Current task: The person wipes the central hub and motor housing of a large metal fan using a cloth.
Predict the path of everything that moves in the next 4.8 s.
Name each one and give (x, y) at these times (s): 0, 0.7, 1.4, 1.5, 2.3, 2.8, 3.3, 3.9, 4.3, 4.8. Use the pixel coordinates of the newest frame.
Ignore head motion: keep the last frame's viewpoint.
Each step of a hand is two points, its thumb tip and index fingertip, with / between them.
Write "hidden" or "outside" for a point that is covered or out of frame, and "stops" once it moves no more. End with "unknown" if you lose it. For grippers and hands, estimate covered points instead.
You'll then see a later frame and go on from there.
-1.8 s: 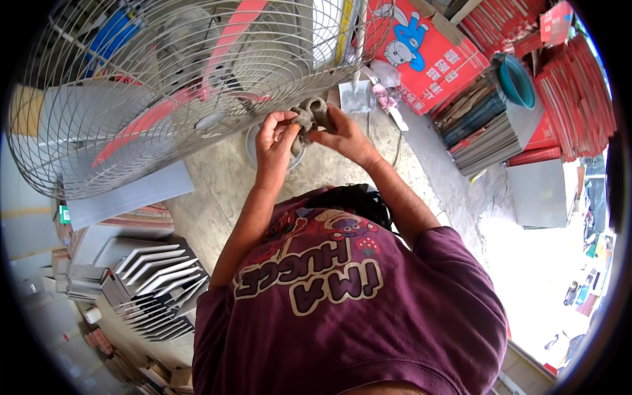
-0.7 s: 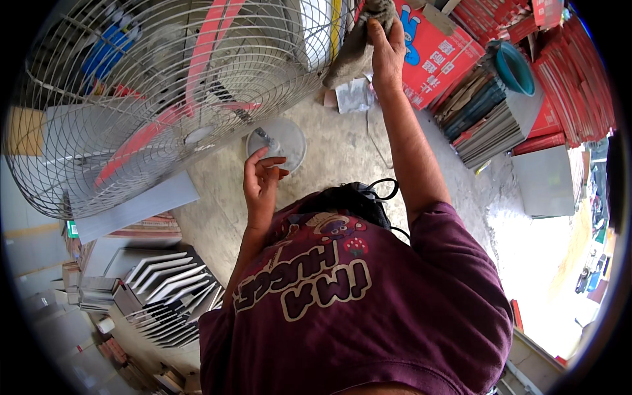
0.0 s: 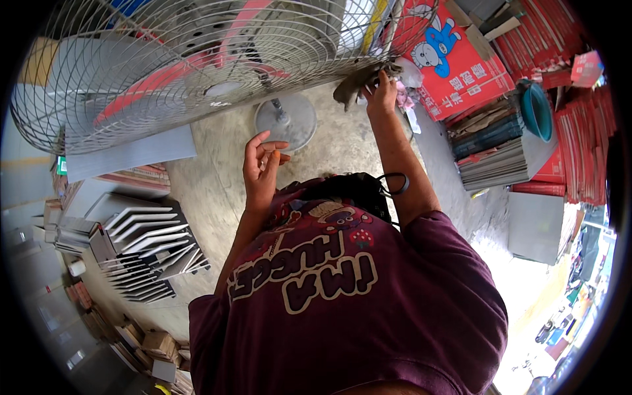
gray-brown cleaning cloth: (361, 80) (285, 98) (318, 88) (306, 94) (237, 138) (230, 139) (235, 153) (176, 159) (138, 143) (170, 169)
left hand: (277, 150)/(269, 132) (261, 155)/(252, 138) (256, 159)/(249, 143) (256, 159)/(248, 144) (252, 157)/(231, 144) (226, 155)/(221, 151) (244, 164)/(231, 151) (170, 160)/(172, 155) (142, 150)/(140, 141) (170, 178)/(166, 163)
right hand: (380, 70)/(381, 71) (296, 91)/(295, 88) (318, 87)/(319, 86) (312, 90)/(312, 88) (238, 146)/(246, 137) (239, 142)/(245, 138) (234, 161)/(236, 151) (233, 150)/(232, 136) (184, 141)/(177, 114) (179, 154)/(174, 142)

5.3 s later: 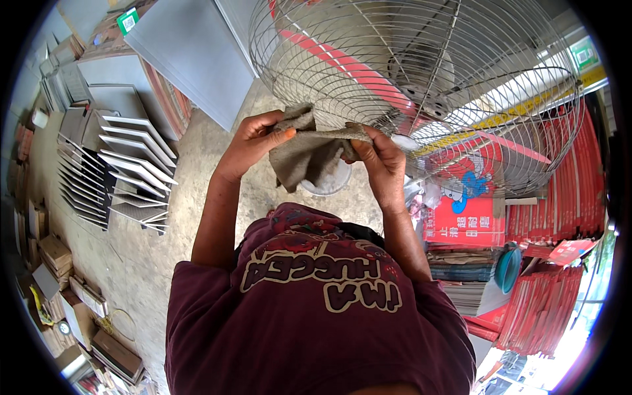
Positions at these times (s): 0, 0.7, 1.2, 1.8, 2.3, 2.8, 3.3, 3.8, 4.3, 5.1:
gray-brown cleaning cloth: (308, 148) (302, 68) (292, 111) (295, 113) (293, 109) (307, 74) (309, 67) (285, 109) (296, 113) (307, 66)
left hand: (293, 130)/(290, 130) (267, 28)/(262, 29) (256, 93)/(253, 92) (233, 74)/(231, 70) (249, 54)/(249, 52) (295, 63)/(291, 51) (299, 60)/(297, 51) (262, 75)/(265, 64) (247, 72)/(248, 62) (298, 67)/(299, 57)
right hand: (355, 142)/(351, 125) (362, 81)/(373, 57) (358, 105)/(356, 95) (372, 119)/(376, 114) (344, 104)/(354, 93) (317, 90)/(334, 74) (314, 83)/(325, 65) (329, 108)/(326, 97) (356, 105)/(355, 94) (299, 105)/(325, 62)

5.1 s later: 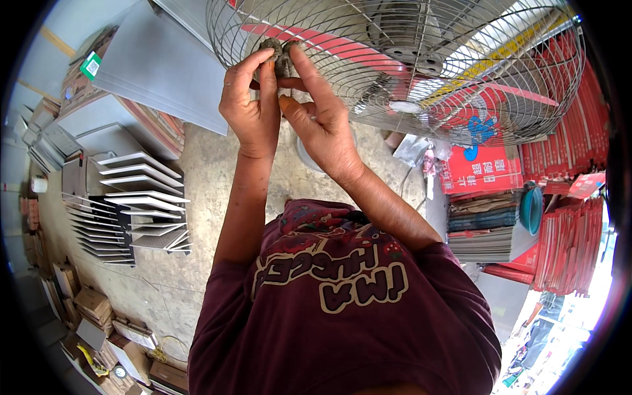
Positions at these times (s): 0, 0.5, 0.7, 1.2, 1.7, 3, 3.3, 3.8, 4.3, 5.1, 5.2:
gray-brown cleaning cloth: (279, 59) (270, 68) (277, 63) (277, 65) (263, 72) (235, 67) (227, 47) (216, 48) (229, 79) (276, 87) (272, 81)
left hand: (270, 63)/(269, 52) (272, 82)/(270, 64) (273, 85)/(274, 62) (278, 87)/(271, 62) (262, 92)/(251, 64) (241, 82)/(225, 59) (229, 64)/(215, 37) (224, 68)/(208, 41) (232, 97)/(219, 75) (275, 105)/(270, 78) (277, 100)/(272, 71)
right hand: (283, 103)/(299, 49) (278, 110)/(285, 62) (284, 108)/(298, 55) (279, 105)/(294, 57) (278, 109)/(288, 58) (251, 105)/(255, 58) (243, 93)/(250, 39) (233, 103)/(240, 49) (247, 119)/(248, 75) (291, 119)/(299, 81) (294, 116)/(303, 75)

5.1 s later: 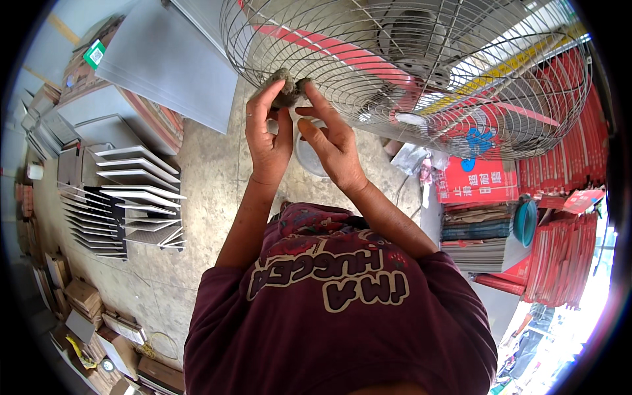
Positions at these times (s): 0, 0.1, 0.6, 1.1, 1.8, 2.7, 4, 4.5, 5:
gray-brown cleaning cloth: (286, 91) (283, 85) (298, 96) (301, 98) (317, 86) (328, 105) (347, 99) (352, 102) (353, 106)
left hand: (284, 109)/(281, 81) (286, 104)/(284, 75) (294, 118)/(293, 92) (301, 116)/(298, 88) (316, 110)/(318, 81) (324, 125)/(326, 97) (342, 123)/(346, 94) (347, 122)/(352, 95) (346, 125)/(354, 100)
right hand: (300, 125)/(310, 87) (304, 122)/(315, 81) (305, 128)/(312, 92) (311, 126)/(321, 92) (329, 114)/(338, 79) (340, 128)/(345, 98) (356, 125)/(361, 94) (363, 128)/(367, 98) (361, 127)/(367, 97)

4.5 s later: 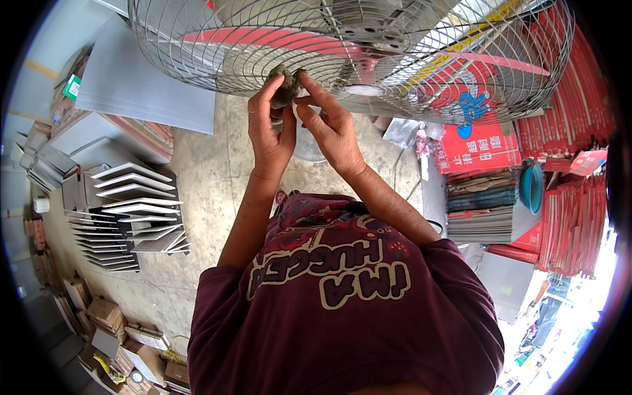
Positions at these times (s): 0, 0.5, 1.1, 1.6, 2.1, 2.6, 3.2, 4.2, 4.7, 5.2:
gray-brown cleaning cloth: (285, 86) (288, 90) (300, 88) (302, 94) (314, 94) (321, 99) (326, 98) (357, 106) (350, 107) (352, 132)
left hand: (288, 108)/(282, 80) (288, 111)/(286, 84) (301, 109)/(298, 80) (301, 115)/(300, 87) (313, 117)/(309, 88) (320, 119)/(320, 90) (329, 119)/(328, 89) (352, 129)/(356, 98) (344, 136)/(344, 105) (339, 126)/(338, 117)
right hand: (300, 111)/(303, 78) (298, 111)/(303, 77) (308, 110)/(311, 79) (315, 114)/(317, 85) (322, 115)/(326, 85) (331, 114)/(335, 88) (335, 111)/(338, 85) (368, 116)/(372, 95) (358, 115)/(359, 94) (360, 129)/(359, 119)

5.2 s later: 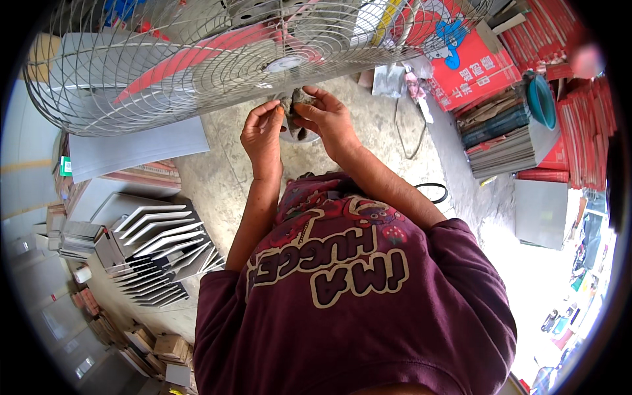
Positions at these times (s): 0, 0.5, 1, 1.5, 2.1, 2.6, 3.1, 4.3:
gray-brown cleaning cloth: (296, 109) (283, 92) (279, 104) (272, 94) (267, 93) (278, 98) (279, 100) (305, 85)
left hand: (278, 108)/(275, 101) (262, 96)/(258, 90) (251, 104)/(248, 99) (247, 104)/(245, 98) (244, 104)/(241, 99) (245, 105)/(242, 100) (249, 101)/(247, 96) (277, 77)/(273, 74)
right hand: (301, 102)/(301, 92) (299, 74)/(298, 72) (292, 73)/(290, 71) (279, 73)/(279, 69) (274, 74)/(273, 68) (296, 69)/(295, 63) (296, 76)/(294, 72) (329, 81)/(326, 78)

